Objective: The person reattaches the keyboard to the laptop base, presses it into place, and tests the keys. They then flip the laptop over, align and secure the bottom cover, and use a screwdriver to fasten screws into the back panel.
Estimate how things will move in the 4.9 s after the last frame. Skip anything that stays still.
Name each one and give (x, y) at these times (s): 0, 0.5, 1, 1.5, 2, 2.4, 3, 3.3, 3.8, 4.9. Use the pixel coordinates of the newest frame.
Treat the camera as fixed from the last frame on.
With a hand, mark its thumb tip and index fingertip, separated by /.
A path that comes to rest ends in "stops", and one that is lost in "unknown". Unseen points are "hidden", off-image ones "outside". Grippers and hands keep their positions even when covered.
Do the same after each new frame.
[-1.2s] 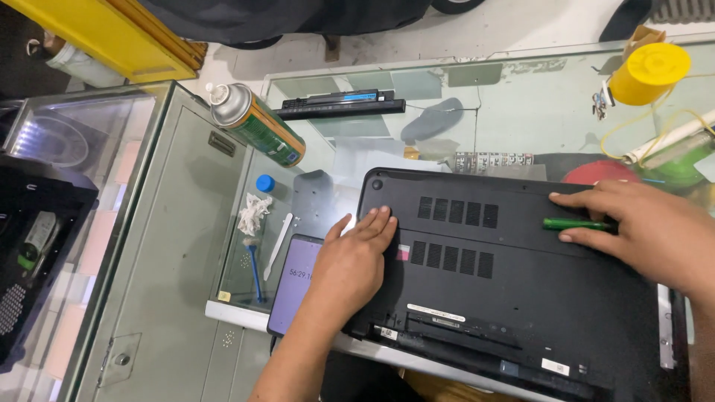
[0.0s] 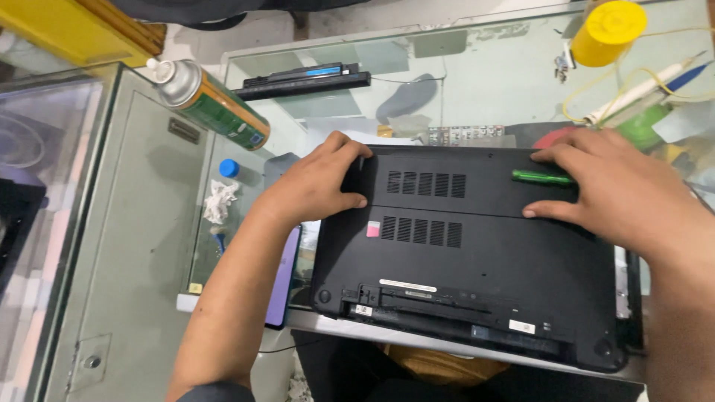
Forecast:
black vented laptop access cover: (467, 188) (466, 187) (464, 187) (468, 185) (468, 186) (468, 186) (468, 186) (467, 186) (477, 180) (486, 158)
green screwdriver: (550, 179) (545, 182) (543, 184) (548, 181) (623, 145) (497, 194) (513, 168) (506, 179) (545, 162) (622, 150)
left hand: (361, 204)/(366, 161) (363, 200)/(365, 162) (425, 203)/(393, 146) (455, 207)/(459, 160) (454, 210)/(458, 159) (455, 210)/(457, 160) (455, 210)/(458, 161) (454, 209)/(457, 160) (437, 157)/(461, 155) (387, 165)/(423, 144)
right hand: (527, 214)/(541, 158) (527, 213)/(546, 166) (526, 215)/(542, 166) (529, 212)/(540, 162) (643, 147)/(625, 135) (494, 205)/(483, 193) (503, 179)/(493, 174) (491, 192)/(482, 186) (519, 202)/(525, 149) (568, 199)/(615, 166)

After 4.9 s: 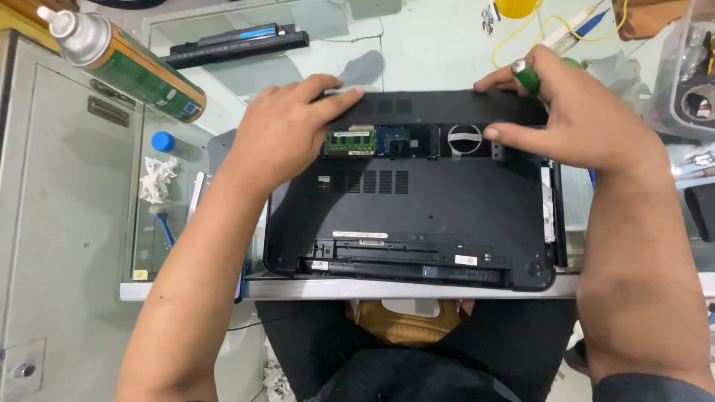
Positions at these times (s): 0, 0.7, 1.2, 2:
black vented laptop access cover: (420, 108) (412, 143) stops
green screwdriver: (530, 80) (501, 121) (497, 122) (503, 131)
left hand: (324, 117)/(356, 94) (337, 157)/(357, 118) (347, 164)/(341, 121) (297, 165)/(288, 129)
right hand: (489, 133)/(526, 97) (485, 168)/(489, 120) (483, 170)/(490, 126) (487, 178)/(492, 127)

